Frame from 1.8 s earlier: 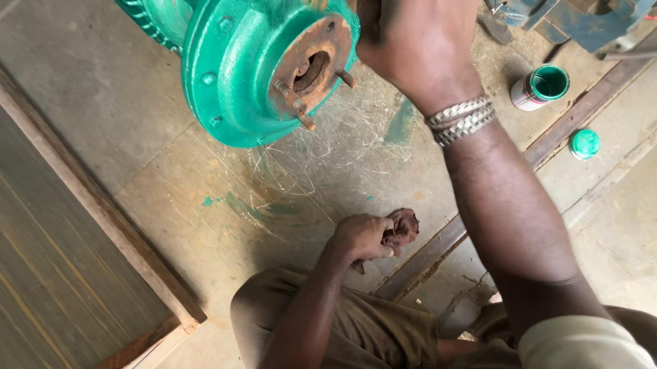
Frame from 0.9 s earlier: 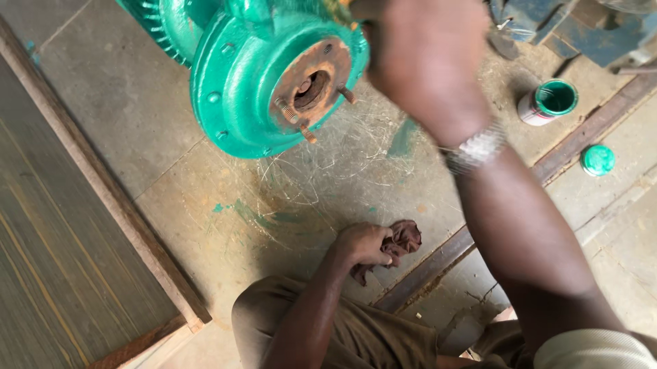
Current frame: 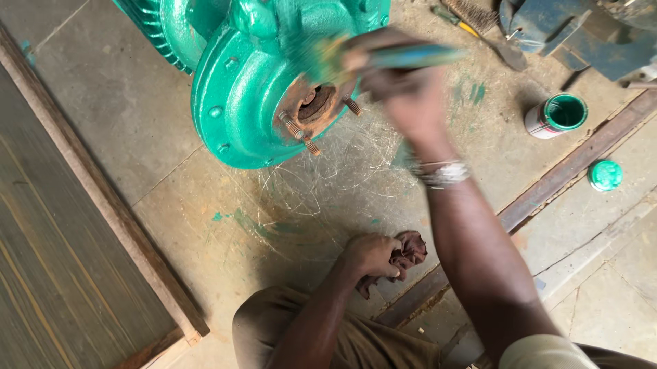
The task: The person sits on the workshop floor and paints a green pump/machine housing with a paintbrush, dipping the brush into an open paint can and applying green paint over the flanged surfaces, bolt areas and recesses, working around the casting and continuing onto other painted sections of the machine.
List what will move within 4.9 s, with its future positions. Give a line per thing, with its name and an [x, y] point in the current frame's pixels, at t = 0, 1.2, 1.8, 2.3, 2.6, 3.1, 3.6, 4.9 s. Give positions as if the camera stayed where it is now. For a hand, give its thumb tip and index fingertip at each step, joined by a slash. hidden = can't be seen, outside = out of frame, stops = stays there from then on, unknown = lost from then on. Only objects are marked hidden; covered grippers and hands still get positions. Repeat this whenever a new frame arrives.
paintbrush with blue-green handle: [364, 57] [627, 83] [621, 96] [602, 106] [602, 118] [593, 127] [596, 131] [395, 44]
crumpled maroon rag: [407, 252] [393, 246] [393, 248] [395, 246] [396, 247] [395, 246] [395, 246] [406, 244]
left hand: [399, 281]/[395, 255] [385, 266]/[382, 244] [385, 267]/[381, 244] [385, 265]/[383, 242] [387, 265]/[384, 241] [386, 265]/[381, 244] [385, 265]/[379, 246] [396, 267]/[392, 248]
right hand: [347, 35]/[350, 32] [623, 78]/[639, 80] [627, 86]/[632, 89] [618, 95]/[608, 106] [637, 107]/[619, 118] [631, 122]/[609, 127] [610, 141]/[611, 127] [364, 47]/[371, 32]

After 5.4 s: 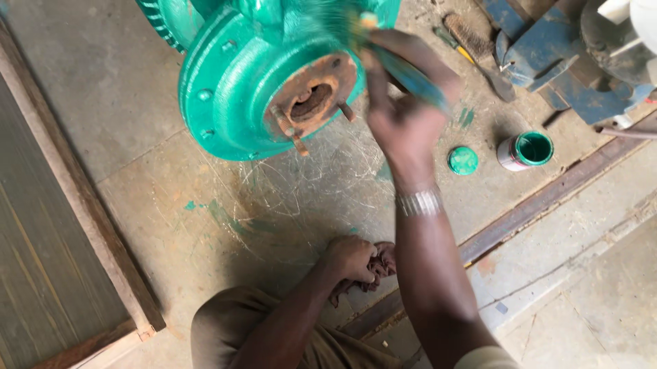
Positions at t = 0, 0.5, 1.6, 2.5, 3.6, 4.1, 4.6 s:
paintbrush with blue-green handle: [388, 56] hidden [413, 39] [444, 42] [405, 36] [369, 102] [339, 137]
crumpled maroon rag: [381, 262] [385, 261] [383, 262] [391, 249] [375, 259] [376, 258] [374, 254]
left hand: [369, 282]/[364, 262] [370, 279]/[366, 260] [370, 282]/[369, 259] [383, 271]/[377, 259] [374, 280]/[367, 261] [372, 279]/[366, 260] [365, 277]/[358, 250]

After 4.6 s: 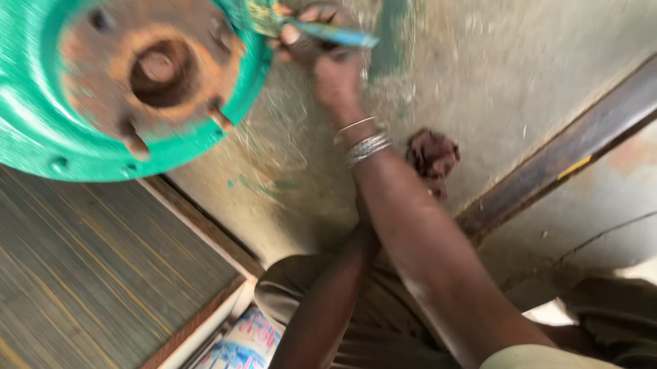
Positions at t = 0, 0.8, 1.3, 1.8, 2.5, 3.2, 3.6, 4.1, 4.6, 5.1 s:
paintbrush with blue-green handle: [303, 28] outside [283, 71] outside [267, 48] [236, 156] [222, 155] [288, 40] [266, 55] [265, 137]
crumpled maroon rag: [432, 159] [427, 153] [418, 154] [430, 155] [421, 173] [416, 172] [418, 173] [426, 155] [420, 171] [419, 171]
left hand: [425, 194]/[407, 162] [418, 183]/[393, 152] [423, 187]/[397, 153] [422, 187]/[397, 152] [434, 196]/[413, 180] [421, 194]/[402, 184] [428, 196]/[404, 184] [428, 175]/[404, 166] [429, 190]/[406, 182] [427, 196]/[405, 189]
right hand: [302, 26]/[321, 18] outside [264, 59]/[279, 48] outside [274, 46]/[290, 45] [239, 155]/[252, 151] [228, 152]/[238, 142] [277, 36]/[296, 30] [278, 67]/[295, 62] [257, 138]/[272, 133]

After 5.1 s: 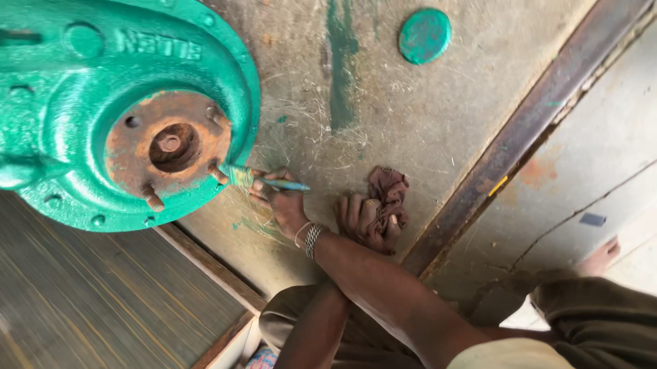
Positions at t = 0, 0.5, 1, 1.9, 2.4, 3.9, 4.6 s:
paintbrush with blue-green handle: [259, 180] [251, 93] [171, 42] [232, 75] [210, 45] [274, 141] [170, 237]
crumpled maroon rag: [387, 195] [389, 206] [391, 217] [389, 216] [388, 216] [400, 201] [409, 210]
left hand: [396, 215]/[378, 211] [398, 212]/[381, 192] [407, 219]/[385, 202] [400, 217]/[383, 201] [398, 215]/[383, 203] [400, 228]/[384, 215] [414, 230]/[400, 213]
right hand: [252, 181]/[265, 176] [246, 100]/[254, 92] [163, 44]/[168, 28] [237, 63]/[250, 49] [221, 44]/[232, 28] [275, 145]/[288, 144] [162, 232]/[177, 234]

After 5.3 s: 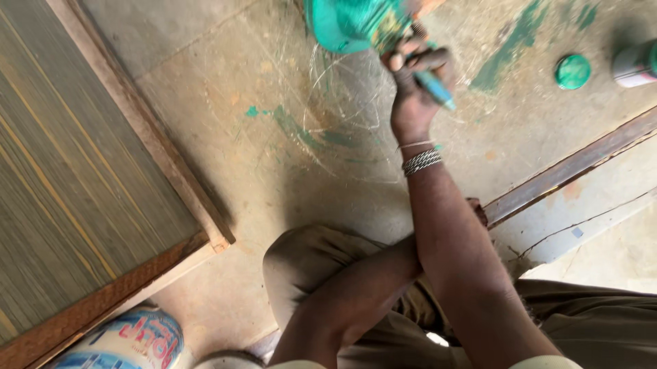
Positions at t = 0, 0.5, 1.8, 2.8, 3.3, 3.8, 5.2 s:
paintbrush with blue-green handle: [406, 51] [399, 65] outside outside outside outside outside
crumpled maroon rag: [477, 211] [474, 209] [435, 207] stops
left hand: [478, 223]/[475, 206] [467, 234]/[471, 216] [429, 210]/[437, 201] [427, 210]/[432, 197] stops
right hand: [393, 58]/[416, 64] [387, 61]/[406, 66] outside outside outside outside outside

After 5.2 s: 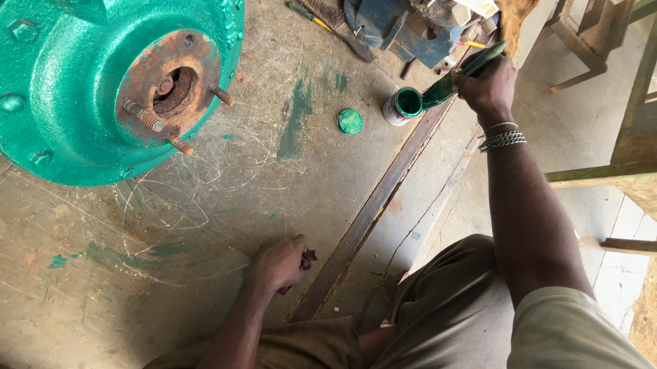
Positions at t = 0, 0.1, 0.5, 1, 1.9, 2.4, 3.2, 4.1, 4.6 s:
paintbrush with blue-green handle: [460, 75] [464, 74] [460, 87] [441, 104] [465, 53] [238, 104] [262, 83] [216, 119] [247, 106]
crumpled maroon rag: [306, 259] [306, 259] [307, 255] [307, 253] [311, 246] [255, 251] [249, 245] [259, 247] [250, 252]
left hand: [295, 268]/[295, 251] [296, 267]/[296, 250] [303, 260]/[299, 246] [298, 260]/[299, 242] [306, 258]/[307, 246] [256, 260]/[244, 243] [246, 257]/[235, 241] [254, 257]/[245, 228] [249, 262]/[241, 246]
right hand: [459, 76]/[465, 66] [464, 73]/[471, 64] [474, 77]/[470, 78] [464, 104]/[456, 109] [477, 44]/[470, 45] [254, 111]/[258, 107] [262, 113]/[266, 106] [245, 129]/[253, 123] [247, 127]/[248, 124]

